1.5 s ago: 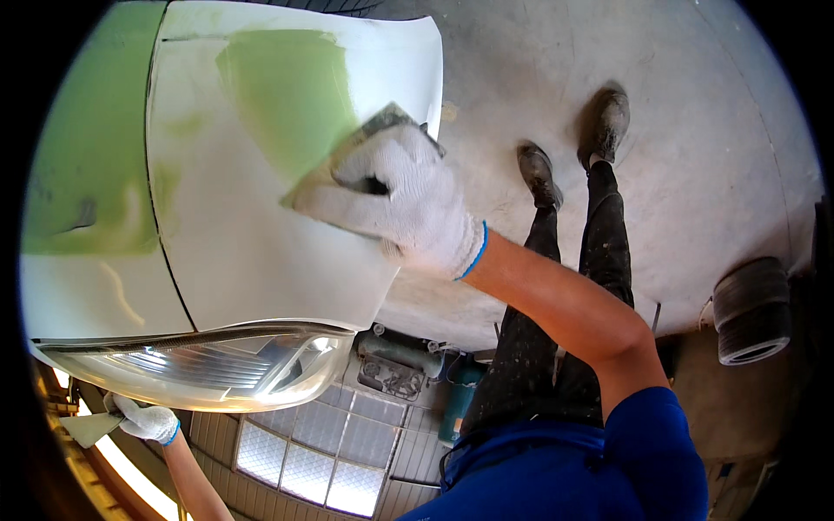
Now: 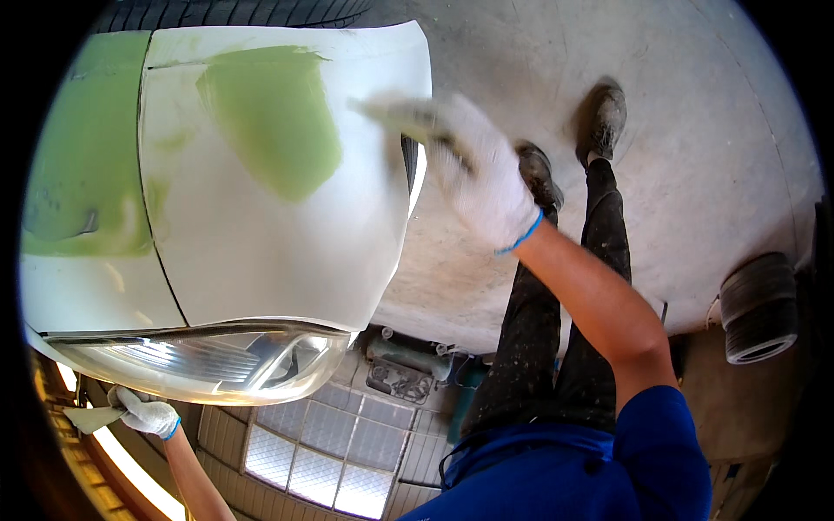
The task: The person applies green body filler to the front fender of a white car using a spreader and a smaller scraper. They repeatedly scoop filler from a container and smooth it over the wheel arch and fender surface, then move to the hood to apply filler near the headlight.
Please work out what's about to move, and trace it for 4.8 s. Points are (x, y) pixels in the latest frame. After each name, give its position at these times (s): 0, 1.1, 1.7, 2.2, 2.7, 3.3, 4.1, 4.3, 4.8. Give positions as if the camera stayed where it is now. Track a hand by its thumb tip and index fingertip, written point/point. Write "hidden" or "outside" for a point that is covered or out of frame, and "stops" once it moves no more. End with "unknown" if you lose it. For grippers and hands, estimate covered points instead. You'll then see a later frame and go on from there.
wide flat filler spreader: (407, 126) (356, 46) (302, 130) (304, 108) (330, 151) (280, 110) (277, 133) (332, 160) (276, 101)
right hand: (435, 148)/(409, 117) (393, 67)/(348, 33) (300, 159)/(254, 127) (330, 127)/(284, 91) (337, 192)/(286, 184) (312, 131)/(265, 93) (291, 141)/(250, 114) (320, 214)/(284, 195) (313, 125)/(263, 85)

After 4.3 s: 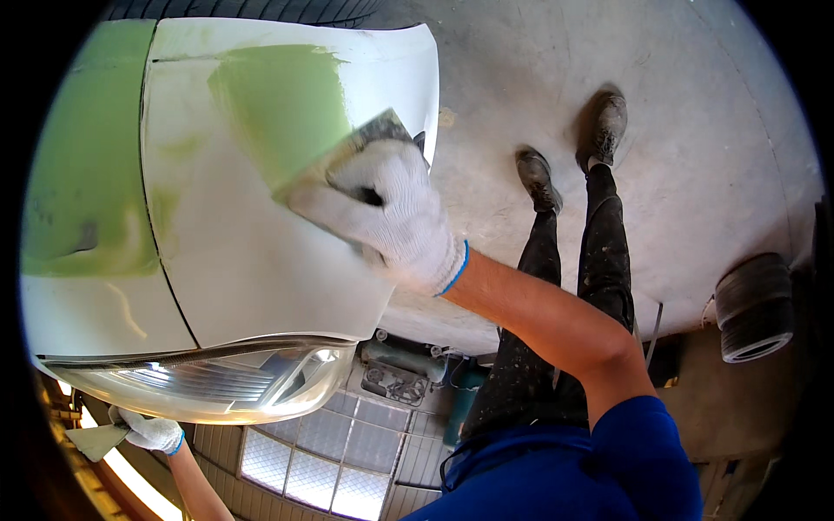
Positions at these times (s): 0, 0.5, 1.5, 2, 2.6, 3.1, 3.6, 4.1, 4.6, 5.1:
wide flat filler spreader: (349, 169) (293, 105) (357, 200) (278, 125) (304, 113) (355, 118) (285, 104) (380, 179) (271, 107) (380, 196)
right hand: (335, 226)/(298, 207) (332, 133)/(280, 88) (338, 255)/(311, 237) (305, 131)/(255, 96) (343, 126)/(288, 98) (374, 133)/(319, 99) (316, 115)/(263, 91) (381, 216)/(333, 205) (291, 119)/(245, 88) (377, 247)/(336, 237)

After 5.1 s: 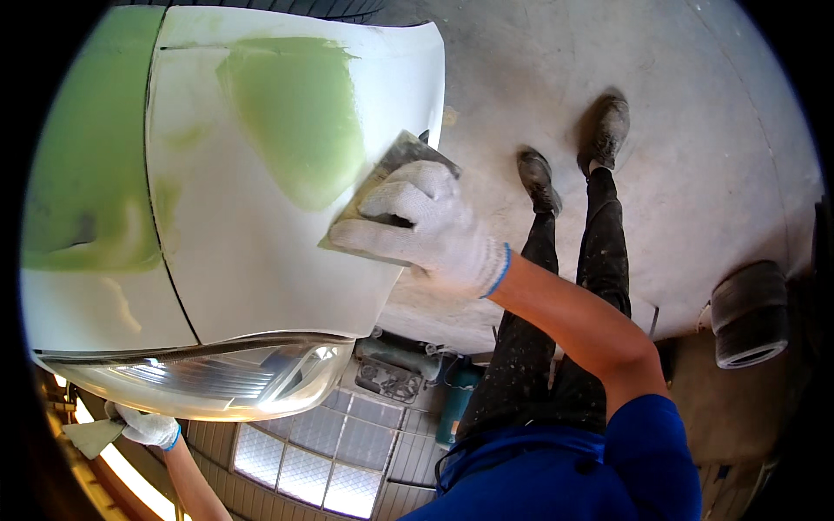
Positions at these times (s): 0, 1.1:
wide flat filler spreader: (386, 195) (390, 176)
right hand: (381, 246)/(340, 236) (398, 201)/(348, 179)

